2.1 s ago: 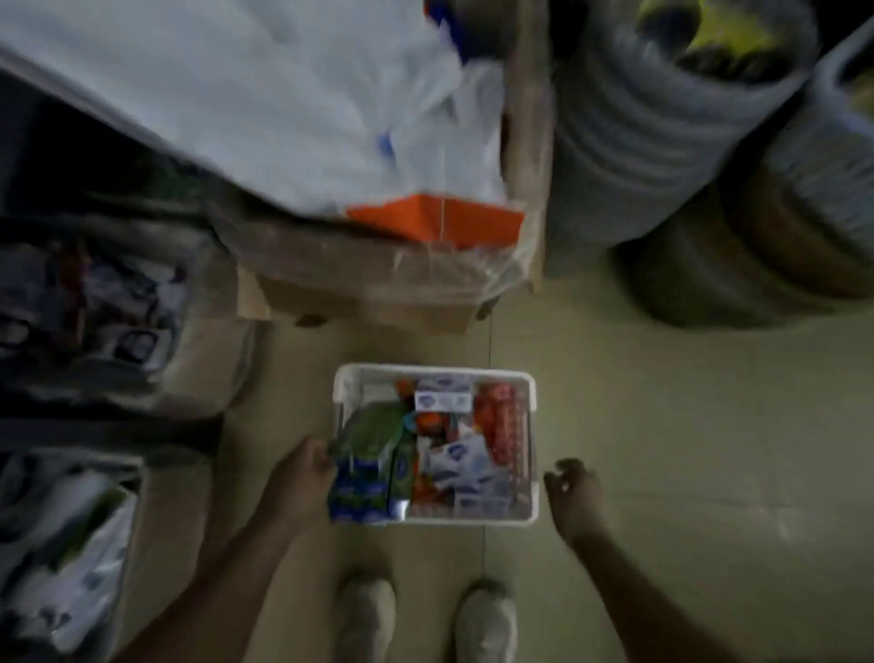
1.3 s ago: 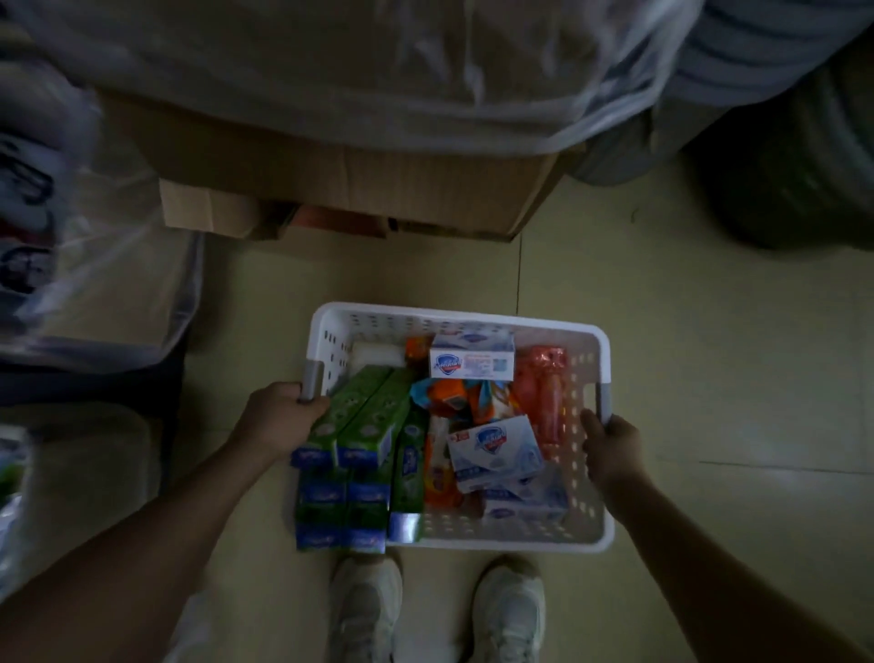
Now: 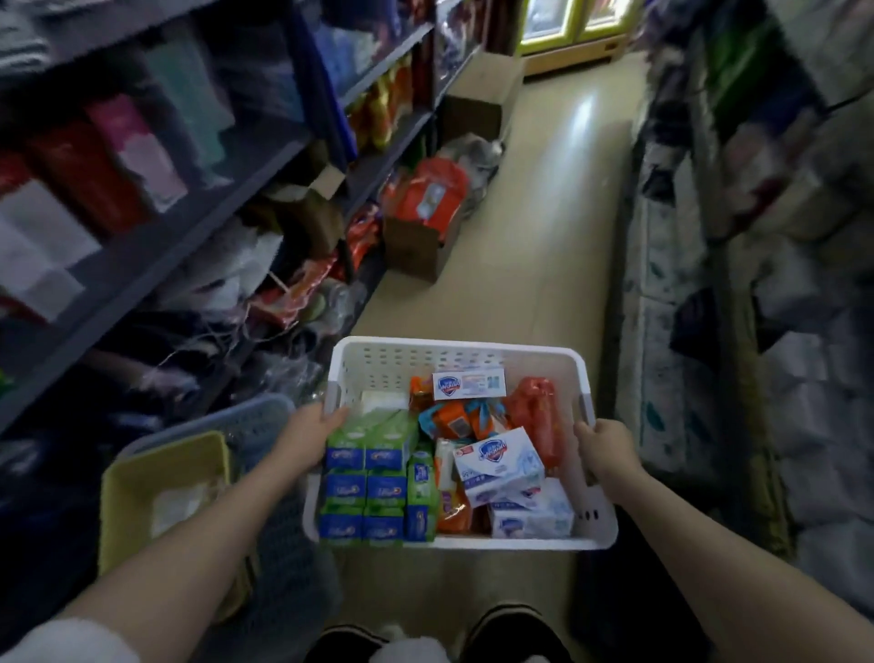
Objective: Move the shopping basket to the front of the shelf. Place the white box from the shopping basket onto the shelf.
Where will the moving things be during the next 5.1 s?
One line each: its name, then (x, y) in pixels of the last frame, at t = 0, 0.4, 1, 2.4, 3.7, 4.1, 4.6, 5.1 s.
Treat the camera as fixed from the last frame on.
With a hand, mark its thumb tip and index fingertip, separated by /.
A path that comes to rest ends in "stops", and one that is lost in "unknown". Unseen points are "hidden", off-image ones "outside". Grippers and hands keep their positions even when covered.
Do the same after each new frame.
white plastic shopping basket: (459, 444) (514, 259) (549, 103) (533, 27) (497, 57) stops
white Safeguard soap box: (468, 383) (468, 383) (468, 383) (468, 383) (468, 383) (482, 39) stops
white Safeguard soap box: (497, 465) (497, 465) (497, 465) (497, 465) (506, 38) (503, 13) (503, 20) (503, 13)
left hand: (350, 406)/(348, 424) (442, 219)/(438, 236) (504, 71)/(497, 86) (510, 21)/(510, 25) (486, 30)/(478, 31) (489, 45)/(477, 42) (486, 40)/(480, 43) (483, 27)/(479, 55)
right hand: (578, 422)/(574, 442) (601, 245)/(595, 262) (610, 91)/(605, 101) (552, 7)/(556, 5) (513, 38)/(496, 38) (509, 14)/(499, 14) (509, 23)/(499, 20) (506, 13)/(501, 15)

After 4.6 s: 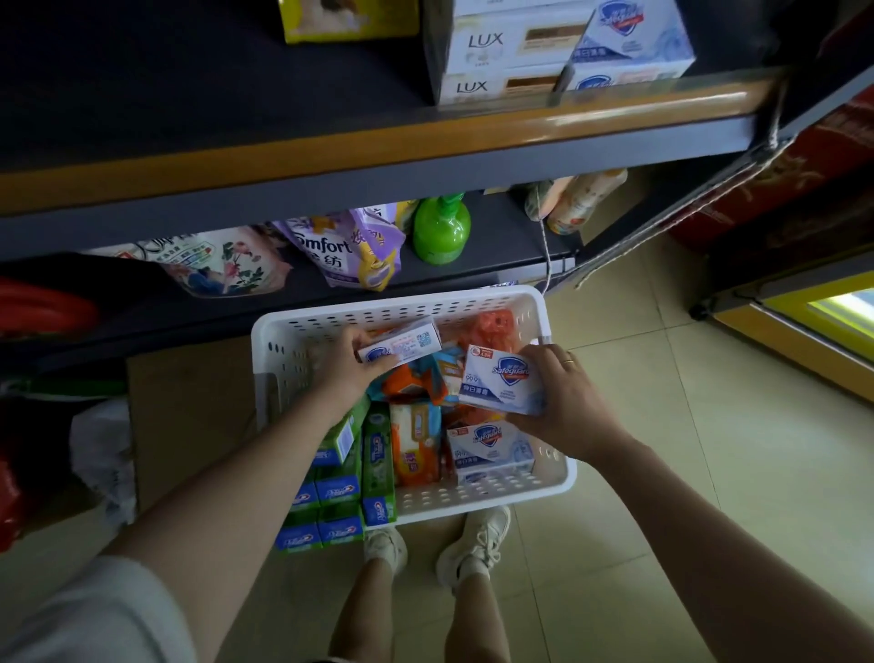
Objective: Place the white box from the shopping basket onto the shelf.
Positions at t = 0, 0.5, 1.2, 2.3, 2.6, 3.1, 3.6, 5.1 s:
white Safeguard soap box: (402, 343) (426, 323) (445, 343) hidden outside outside stops
white Safeguard soap box: (503, 380) (523, 364) (547, 353) (681, 23) (681, 23) (681, 23) (681, 23) (658, 49)
white Safeguard soap box: (490, 450) (490, 450) (490, 450) (490, 450) (490, 450) (490, 450) (481, 454) outside
left hand: (396, 356)/(376, 343) (446, 309)/(401, 340) (456, 354)/(419, 328) (819, 106)/outside (565, 173)/(533, 107) (501, 337)/(484, 305) (419, 431)/(417, 408) (596, 75)/(562, 54)
right hand: (500, 415)/(518, 351) (512, 388)/(542, 348) (532, 361)/(563, 343) (772, 145)/outside (750, 37)/outside (626, 289)/(597, 273) (493, 464)/(481, 410) (716, 40)/(716, 33)

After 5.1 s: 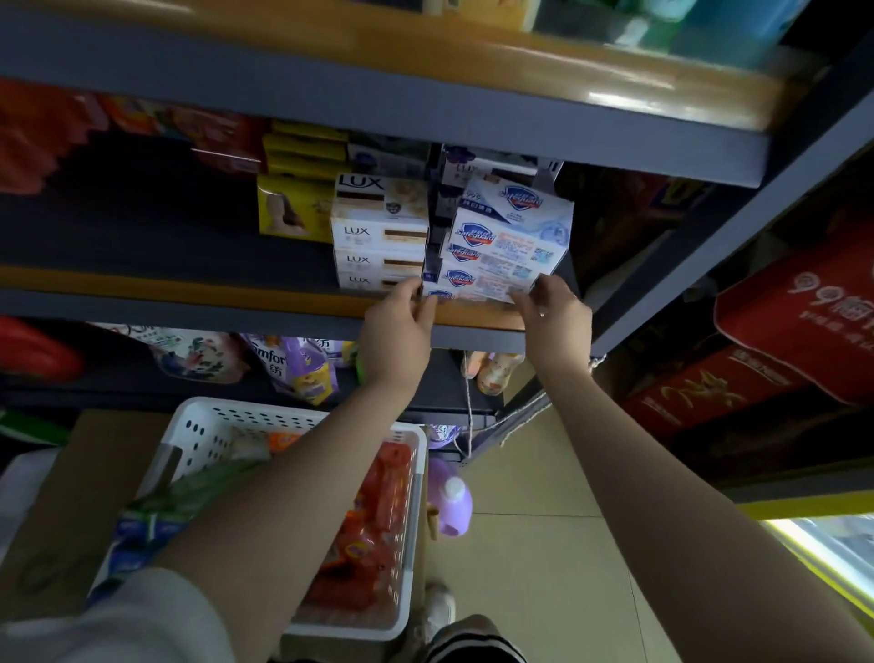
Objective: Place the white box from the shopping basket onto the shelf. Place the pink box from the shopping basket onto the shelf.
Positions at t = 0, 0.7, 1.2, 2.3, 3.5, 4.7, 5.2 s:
white Safeguard soap box: (513, 219) (491, 209) (488, 193) (491, 203) stops
pink wrapped soap bar: (362, 544) (362, 544) (362, 544) (362, 544) (362, 544) (450, 508) (462, 521)
left hand: (432, 290)/(420, 273) (426, 265)/(409, 282) (441, 276)/(411, 271) (436, 270)/(409, 280) (423, 248)/(400, 241) (394, 503)/(381, 496) (398, 515)/(395, 521)
right hand: (516, 286)/(527, 281) (520, 229)/(535, 186) (510, 226)/(540, 175) (492, 285)/(514, 241) (525, 265)/(559, 212) (443, 513)/(463, 500) (459, 503)/(448, 494)

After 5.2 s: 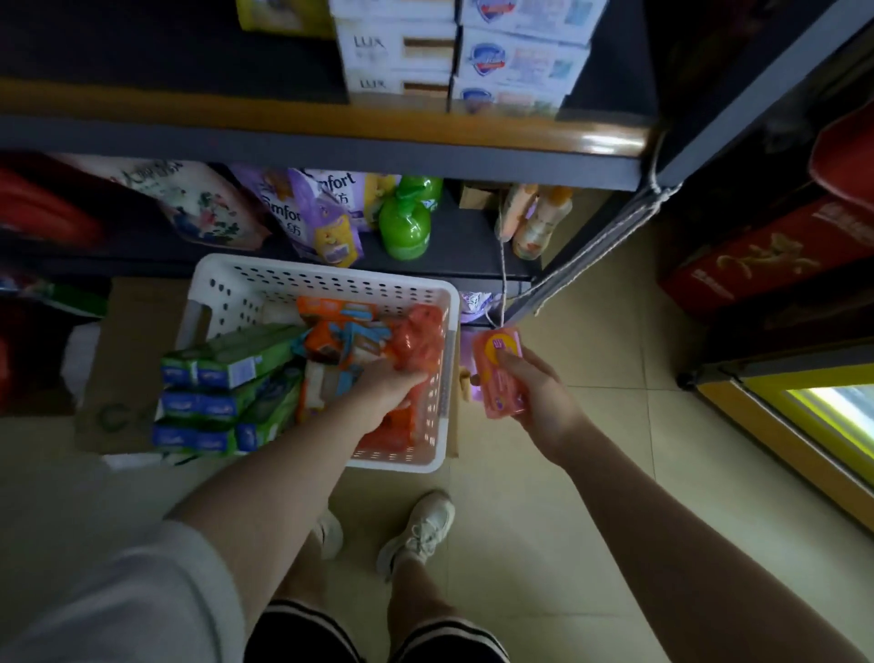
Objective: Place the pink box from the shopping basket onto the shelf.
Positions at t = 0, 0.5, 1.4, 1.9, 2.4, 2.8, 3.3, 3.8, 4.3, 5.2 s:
pink wrapped soap bar: (498, 372) (293, 238) outside outside outside outside outside outside outside hidden
pink wrapped soap bar: (411, 355) (84, 213) outside outside outside outside outside outside hidden hidden
left hand: (432, 369)/(429, 374) (129, 264)/(130, 198) outside outside outside outside outside outside outside (322, 383)/(337, 368)
right hand: (496, 354)/(483, 348) (301, 224)/(311, 218) (187, 16)/outside (160, 5)/outside outside outside outside outside outside (381, 379)/(403, 351)

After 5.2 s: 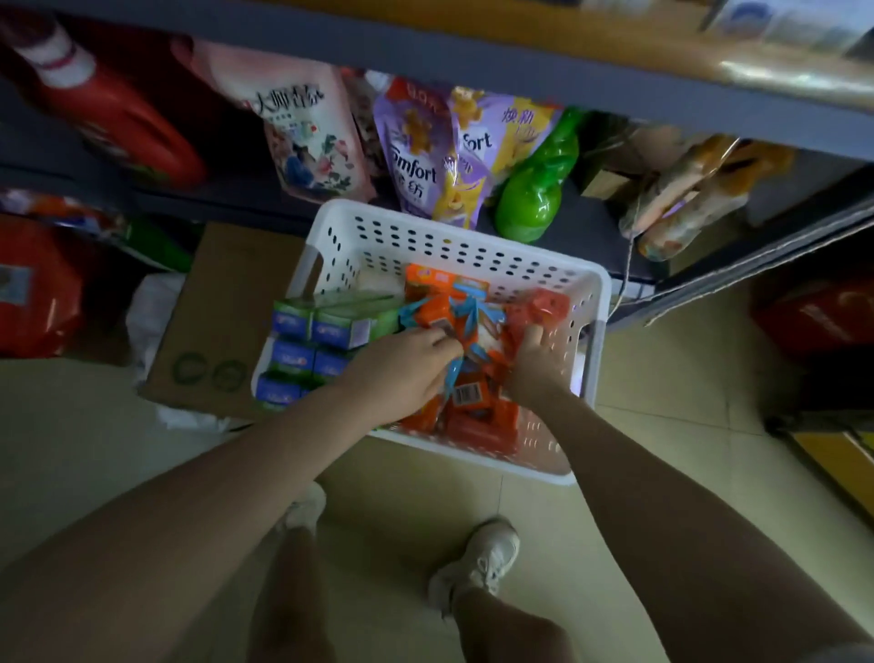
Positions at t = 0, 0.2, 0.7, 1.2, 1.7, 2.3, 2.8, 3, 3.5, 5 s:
pink wrapped soap bar: (539, 312) (539, 314) (519, 335) (591, 341) (578, 331) (593, 359) (528, 158) outside outside outside
pink wrapped soap bar: (481, 433) (481, 433) (481, 433) (481, 433) (481, 433) (499, 419) (317, 147) outside outside outside
left hand: (449, 360)/(463, 345) (467, 397)/(467, 401) (464, 423)/(470, 415) (474, 436)/(479, 419) (459, 407)/(473, 389) (502, 425)/(480, 406) (326, 206)/(313, 137) outside outside outside
right hand: (489, 368)/(518, 340) (498, 351)/(541, 307) (504, 362)/(502, 324) (613, 300)/(560, 309) (561, 306)/(550, 304) (600, 357)/(610, 330) (538, 152)/(576, 112) outside outside outside

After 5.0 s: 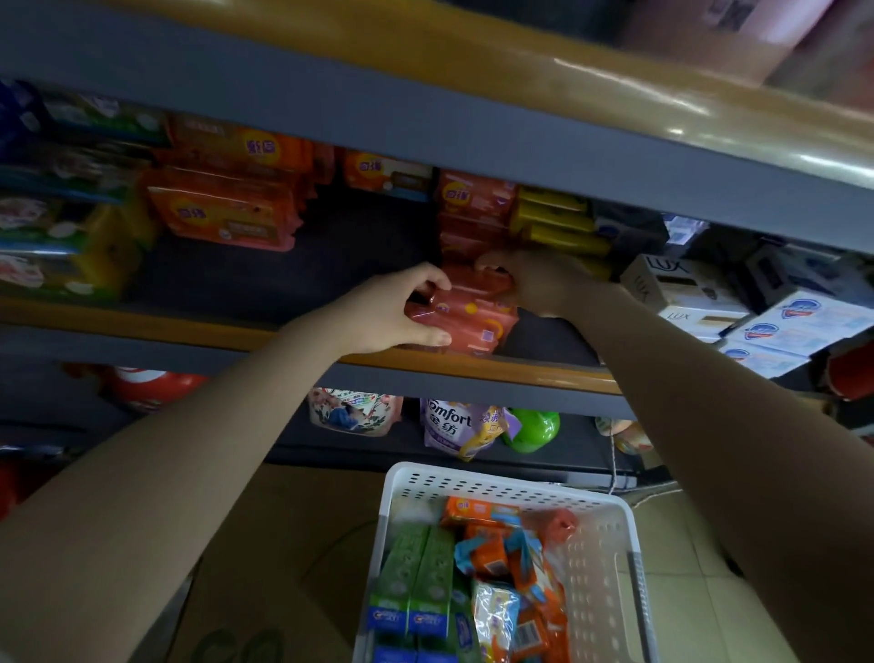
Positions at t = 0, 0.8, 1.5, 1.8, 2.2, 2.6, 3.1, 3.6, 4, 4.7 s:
pink wrapped soap bar: hidden (473, 276) (477, 248) (477, 260) stops
pink wrapped soap bar: (478, 282) (443, 290) (468, 272) (477, 265) (479, 290) stops
pink wrapped soap bar: (457, 325) (433, 322) (458, 302) (478, 297) (477, 328) (480, 331) (480, 331) (480, 331) (481, 326) (448, 303)
pink wrapped soap bar: (557, 526) (557, 526) (557, 526) (557, 526) (557, 526) (557, 526) (573, 505) (599, 468) (556, 339) (507, 317)
left hand: (450, 337)/(454, 284) (425, 326)/(420, 263) (441, 305)/(442, 242) (463, 312)/(451, 237) (463, 322)/(451, 271) (554, 528)/(554, 520) (518, 565)/(515, 543) (473, 484)/(470, 460) (455, 331)/(454, 299) (466, 287)/(454, 283)
right hand: (490, 297)/(475, 266) (488, 312)/(475, 259) (513, 245)/(514, 229) (504, 271)/(499, 257) (587, 368)/(569, 354) (590, 528)/(577, 512) (563, 533)/(546, 507) (608, 459)/(598, 449) (556, 325)/(556, 307) (503, 336)/(504, 298)

